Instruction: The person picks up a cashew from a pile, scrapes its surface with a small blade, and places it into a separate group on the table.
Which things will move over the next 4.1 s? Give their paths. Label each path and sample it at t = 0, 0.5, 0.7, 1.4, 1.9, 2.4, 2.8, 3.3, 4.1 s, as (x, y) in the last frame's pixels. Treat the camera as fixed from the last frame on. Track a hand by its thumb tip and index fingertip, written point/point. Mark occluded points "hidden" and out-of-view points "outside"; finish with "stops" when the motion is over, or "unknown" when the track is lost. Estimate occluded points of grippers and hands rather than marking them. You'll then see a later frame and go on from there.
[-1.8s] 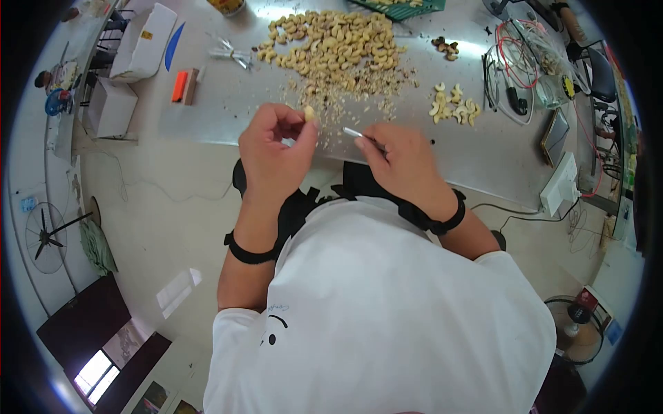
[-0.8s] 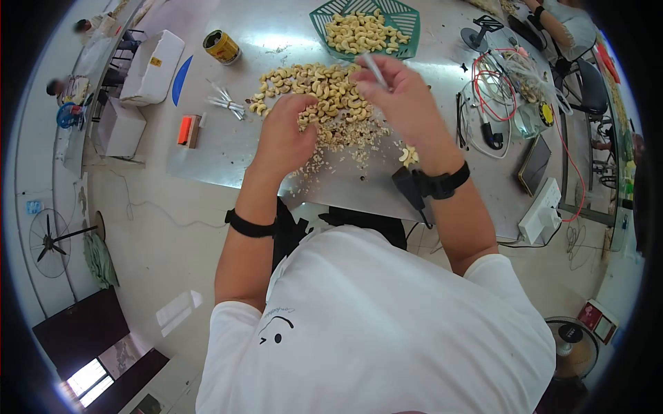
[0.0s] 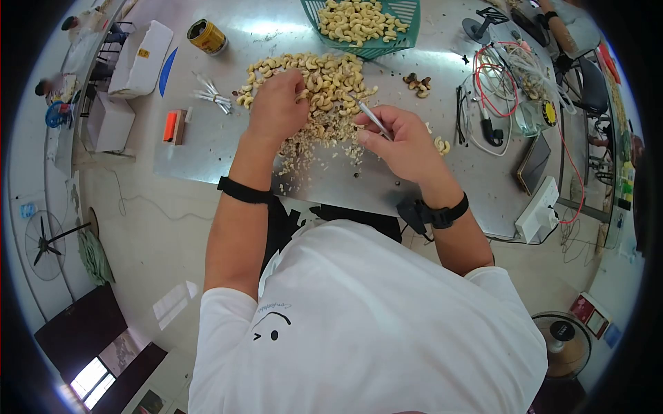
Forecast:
small silver craft knife: (373, 118) (376, 132) (368, 141) (343, 172) (332, 170) (330, 168) (320, 166) (309, 177) (319, 175)
pale cashew nut: hidden (292, 89) (293, 117) (303, 160) (291, 167) (299, 175) (302, 172) (294, 170) (298, 178)
left hand: (300, 98)/(299, 85) (301, 98)/(297, 81) (295, 128)/(296, 104) (305, 172)/(294, 171) (301, 181)/(288, 167) (306, 186)/(288, 172) (304, 184)/(292, 174) (298, 184)/(282, 173) (302, 193)/(286, 185)
right hand: (359, 137)/(357, 128) (362, 152)/(362, 141) (356, 160)/(357, 150) (349, 186)/(351, 182) (335, 184)/(337, 176) (327, 183)/(327, 176) (322, 179)/(322, 174) (314, 189)/(317, 185) (325, 186)/(328, 185)

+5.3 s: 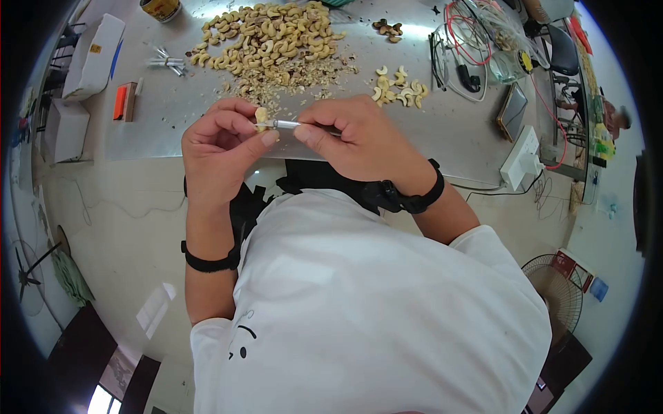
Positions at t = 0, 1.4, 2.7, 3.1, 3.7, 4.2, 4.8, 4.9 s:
small silver craft knife: (290, 125) (293, 111) (300, 109) (294, 123) (292, 120) (293, 117) (299, 116) (299, 115)
pale cashew nut: (262, 118) (265, 120) (272, 122) (274, 114) stops
left hand: (269, 138)/(251, 131) (271, 138)/(250, 132) (277, 140)/(258, 133) (278, 135)/(259, 120) (277, 130)/(257, 120) (279, 130)/(257, 121) (280, 133)/(261, 126) (277, 135)/(261, 128)
right hand: (303, 134)/(303, 129) (302, 123)/(308, 125) (310, 120)/(312, 119) (305, 133)/(313, 137) (303, 130)/(311, 133) (305, 128)/(310, 131) (311, 128)/(318, 132) (310, 126)/(317, 129)

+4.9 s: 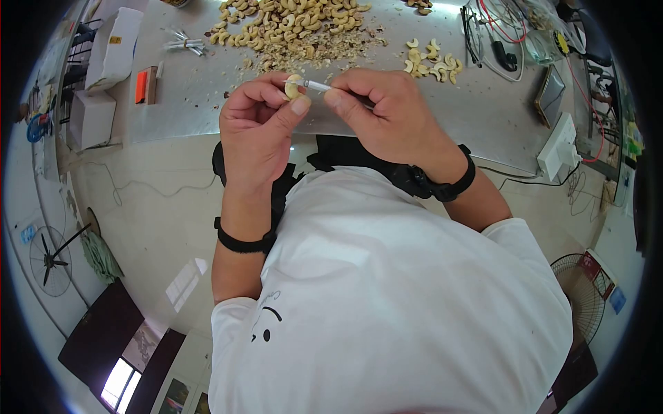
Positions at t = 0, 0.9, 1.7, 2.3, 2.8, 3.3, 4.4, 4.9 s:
small silver craft knife: (320, 87) (324, 74) (320, 102) (321, 100) (321, 100) (327, 90) (327, 84) (324, 92)
pale cashew nut: (293, 86) (306, 91) (294, 97) (292, 95) (290, 91) (294, 92) (299, 95) (297, 88)
left hand: (297, 108)/(278, 101) (307, 112)/(303, 99) (304, 114)/(277, 87) (302, 111)/(274, 91) (296, 110)/(271, 92) (300, 111)/(278, 100) (293, 110)/(280, 102) (290, 105)/(278, 95)
right hand: (332, 97)/(340, 102) (315, 93)/(312, 92) (331, 111)/(334, 114) (335, 108)/(338, 109) (333, 107)/(334, 109) (338, 100)/(342, 103) (339, 95)/(345, 99) (337, 102)/(344, 104)

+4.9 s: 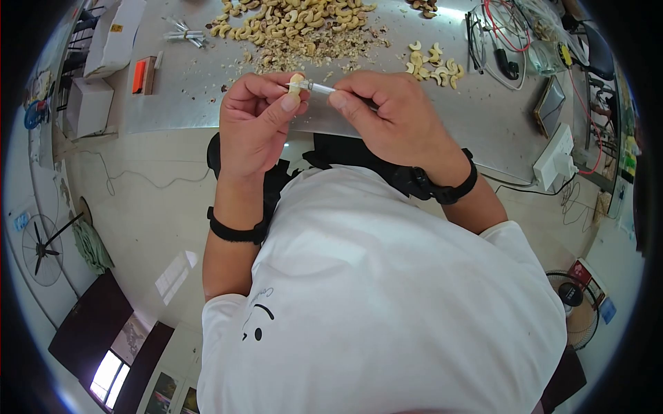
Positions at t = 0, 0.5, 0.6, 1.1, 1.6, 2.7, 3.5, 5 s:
small silver craft knife: (324, 90) (318, 92) (318, 92) (324, 87) (326, 83) (321, 102) (318, 106) (327, 91)
pale cashew nut: (296, 85) (290, 84) (290, 84) (292, 84) (296, 90) (292, 97) (289, 104) (286, 101)
left hand: (289, 101)/(277, 91) (279, 101)/(273, 86) (280, 99)/(272, 85) (283, 100)/(275, 84) (285, 106)/(278, 91) (285, 114)/(274, 100) (292, 121)/(271, 105) (292, 117)/(270, 110)
right hand: (337, 101)/(343, 104) (330, 102)/(337, 105) (330, 102)/(337, 105) (335, 98)/(341, 102) (338, 95)/(344, 101) (333, 111)/(341, 115) (330, 115)/(338, 118) (336, 104)/(340, 106)

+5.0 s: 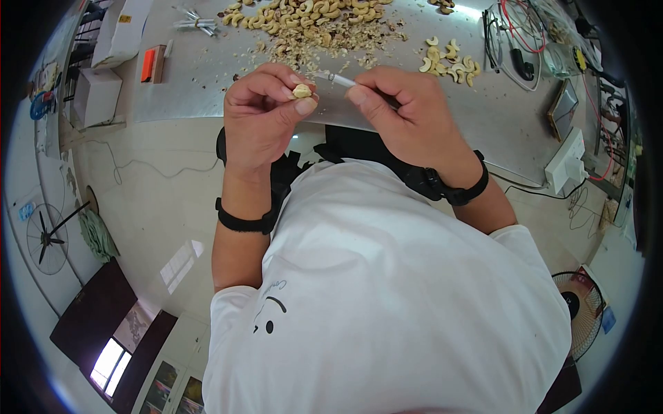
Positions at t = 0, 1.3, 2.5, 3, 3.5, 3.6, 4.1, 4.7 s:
small silver craft knife: (345, 82) (372, 65) (379, 88) (382, 89) (396, 87) (400, 84) (378, 92) (395, 88)
pale cashew nut: (302, 91) (306, 75) hidden hidden hidden hidden hidden hidden
pale cashew nut: hidden hidden hidden hidden hidden hidden (314, 128) (350, 105)
left hand: (308, 108)/(285, 99) (309, 78)/(316, 39) outside outside outside outside (309, 126)/(318, 117) (348, 106)/(356, 100)
right hand: (354, 96)/(358, 98) (378, 80)/(388, 87) (378, 99)/(379, 100) (382, 102)/(384, 102) (393, 99)/(392, 99) (396, 95)/(394, 96) (380, 107)/(376, 109) (391, 102)/(383, 100)

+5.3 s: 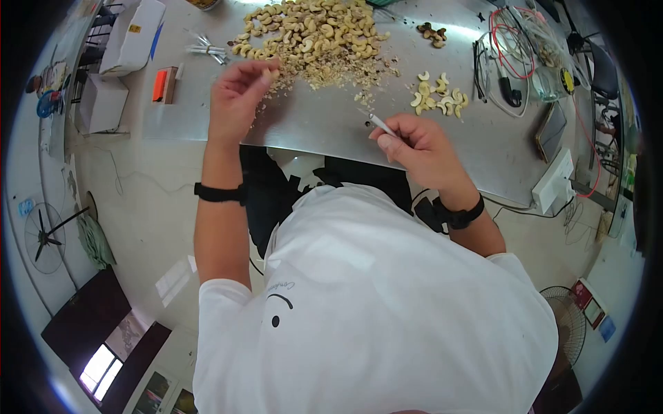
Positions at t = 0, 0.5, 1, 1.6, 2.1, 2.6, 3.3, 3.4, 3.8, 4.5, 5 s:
small silver craft knife: (382, 125) (373, 117) (355, 118) (355, 120) (356, 120) (357, 118) (360, 117) (360, 117) (365, 109) (361, 117) (360, 114)
pale cashew nut: (273, 75) (330, 98) (327, 105) (330, 109) (330, 111) (332, 109) stops
left hand: (272, 80)/(274, 70) (327, 111)/(327, 102) (329, 116)/(325, 94) (331, 122)/(334, 99) (333, 122)/(335, 104) (335, 119)/(337, 101) stops
right hand: (380, 141)/(374, 138) (374, 130)/(377, 129) (365, 128)/(370, 132) (363, 127)/(374, 137) (363, 128)/(371, 130) (365, 127)/(371, 131) (368, 126)/(373, 128) (368, 125)/(374, 127) (370, 119)/(374, 117) (369, 125)/(375, 129) (367, 124)/(373, 125)

